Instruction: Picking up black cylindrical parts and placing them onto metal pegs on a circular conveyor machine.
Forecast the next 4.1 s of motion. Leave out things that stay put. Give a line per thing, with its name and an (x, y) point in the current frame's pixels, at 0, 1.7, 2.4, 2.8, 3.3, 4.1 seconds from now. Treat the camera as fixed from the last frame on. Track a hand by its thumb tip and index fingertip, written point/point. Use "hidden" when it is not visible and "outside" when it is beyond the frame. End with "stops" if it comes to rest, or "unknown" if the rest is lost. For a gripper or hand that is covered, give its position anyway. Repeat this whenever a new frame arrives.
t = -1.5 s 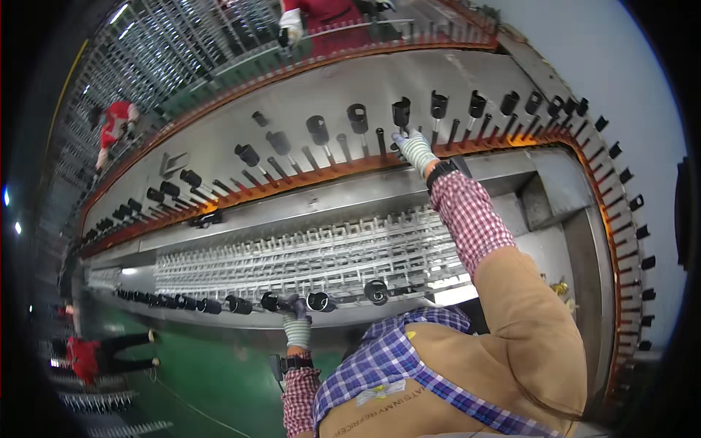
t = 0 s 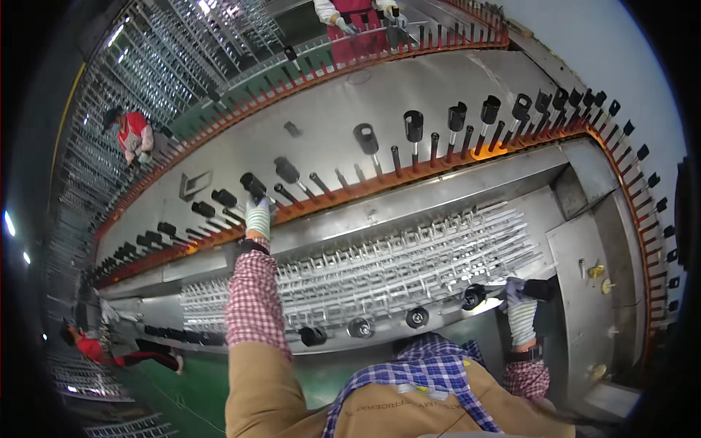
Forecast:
long metal peg rack: (356, 337) (258, 431) hidden hidden hidden hidden
black cylindrical part: (253, 184) outside outside outside outside hidden
left hand: (266, 193)/(261, 190) outside outside outside outside unknown
right hand: (509, 284)/(508, 283) (245, 389)/(225, 379) unknown

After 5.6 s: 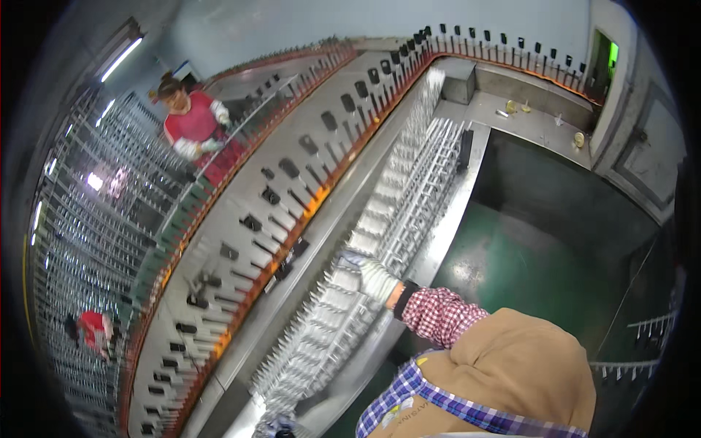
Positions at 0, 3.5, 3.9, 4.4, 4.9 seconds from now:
bundle of empty metal racks: (356, 268) (381, 264) stops
black cylindrical part: hidden outside (277, 435) (253, 416) (253, 416)
black cylindrical part: hidden outside (305, 437) (275, 404) (272, 389)
black cylindrical part: hidden (195, 334) (294, 337) (311, 328) (330, 353)
black cylindrical part: hidden (230, 346) (341, 354) (353, 338) (369, 363)
left hand: (273, 421)/(267, 418) outside (311, 430)/(305, 424) (305, 383)/(313, 385) (307, 421)/(302, 416)
right hand: (348, 259)/(340, 255) (206, 361)/(212, 358) (307, 373)/(316, 373) (330, 362)/(328, 358) (349, 353)/(348, 350)

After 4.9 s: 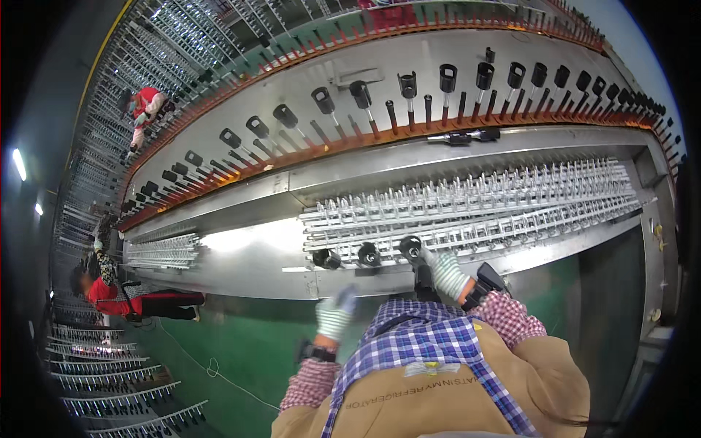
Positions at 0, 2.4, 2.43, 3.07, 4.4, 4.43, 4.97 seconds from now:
long metal peg rack: (455, 255) (455, 255) (455, 255) (455, 255) (455, 255) (455, 255) (473, 282)
black cylindrical part: (411, 249) (380, 258) (380, 258) (380, 258) hidden hidden hidden
black cylindrical part: (425, 279) (424, 252) (424, 252) (424, 252) hidden hidden hidden
black cylindrical part: hidden (451, 279) (449, 268) (465, 249) hidden hidden hidden
black cylindrical part: hidden (547, 227) (543, 226) (525, 237) (525, 237) (525, 237) (504, 245)
black cylindrical part: hidden (554, 258) (551, 257) (543, 230) (535, 241) (535, 241) (527, 244)
black cylindrical part: hidden hidden hidden hidden (467, 47) (473, 47) (550, 254)
black cylindrical part: hidden hidden hidden hidden (476, 63) (487, 64) (562, 279)
left hand: (344, 289)/(340, 278) (476, 268)/(467, 258) (480, 262)/(473, 253) (476, 277)/(459, 266) (509, 65)/(497, 64) (516, 65)/(503, 63) (558, 230)/(552, 233)
right hand: (421, 260)/(420, 255) (526, 249)/(520, 246) (525, 249)/(519, 246) (521, 251)/(520, 249) (593, 127)/(591, 122) (592, 115)/(589, 111) (626, 113)/(624, 113)

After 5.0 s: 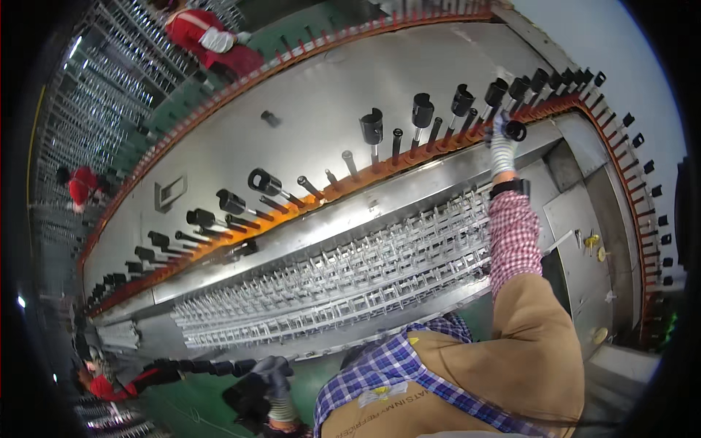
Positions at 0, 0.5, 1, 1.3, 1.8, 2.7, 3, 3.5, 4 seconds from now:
long metal peg rack: (323, 353) (341, 348) (358, 311) stops
black cylindrical part: (243, 392) (297, 377) (318, 336) (310, 344) (310, 344) hidden hidden hidden hidden
black cylindrical part: (254, 414) (316, 393) (314, 360) (340, 354) (346, 333) hidden hidden hidden hidden
black cylindrical part: (513, 131) (500, 130) (441, 327) (436, 335) (477, 307) hidden hidden hidden hidden
black cylindrical part: hidden (498, 90) (428, 294) (424, 297) (404, 309) hidden hidden hidden hidden
black cylindrical part: hidden hidden hidden hidden hidden hidden (342, 126) (474, 105) (447, 290)
black cylindrical part: hidden hidden hidden hidden hidden hidden hidden (481, 90) (436, 265)
left hand: (274, 365)/(280, 362) (321, 358)/(316, 353) (338, 342)/(337, 337) (365, 350)/(362, 337) (369, 333)/(368, 325) (415, 181)/(398, 166) (381, 121)/(375, 122) (496, 104)/(487, 105) (470, 254)/(466, 250)
right hand: (496, 115)/(495, 114) (463, 113)/(458, 114) (409, 332)/(404, 319) (413, 321)/(405, 317) (440, 312)/(436, 313) (508, 261)/(492, 251) (551, 222)/(539, 219) (567, 191)/(557, 188) (559, 93)/(560, 97)

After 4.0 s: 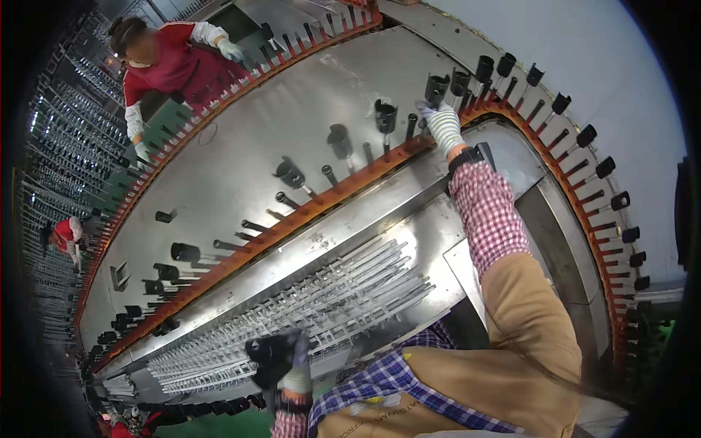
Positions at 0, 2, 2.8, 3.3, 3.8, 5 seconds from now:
long metal peg rack: (285, 365) (285, 365) (266, 343) (231, 364) (242, 410) hidden
black cylindrical part: (271, 372) (334, 385) hidden hidden hidden hidden
black cylindrical part: (266, 349) (297, 366) hidden hidden hidden hidden
black cylindrical part: hidden (403, 325) (384, 315) hidden hidden hidden
black cylindrical part: (436, 90) (416, 352) (414, 326) (329, 414) outside hidden
left hand: (301, 337)/(296, 333) (345, 375)/(340, 362) (211, 383)/(213, 374) (199, 411)/(197, 403) outside outside
right hand: (421, 104)/(430, 105) (381, 349)/(381, 341) (405, 338)/(408, 325) (357, 346)/(352, 332) outside unknown

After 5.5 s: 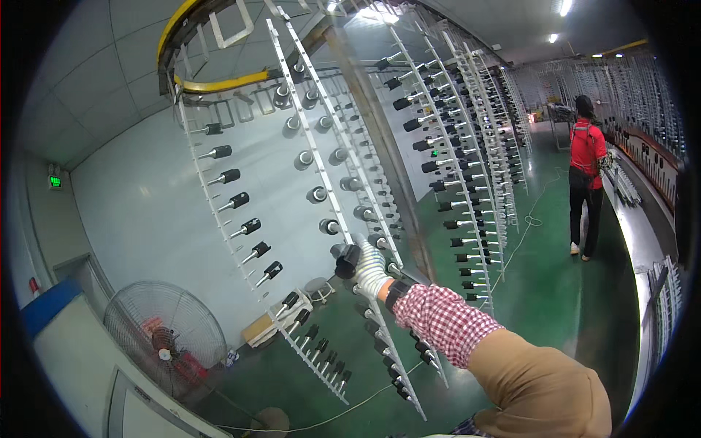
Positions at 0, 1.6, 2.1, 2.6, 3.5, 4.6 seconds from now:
left hand: (399, 421)/(415, 418) (609, 326)/(612, 334) (678, 249)/(677, 250) (671, 253)/(672, 253) (654, 219)/(654, 221) unknown

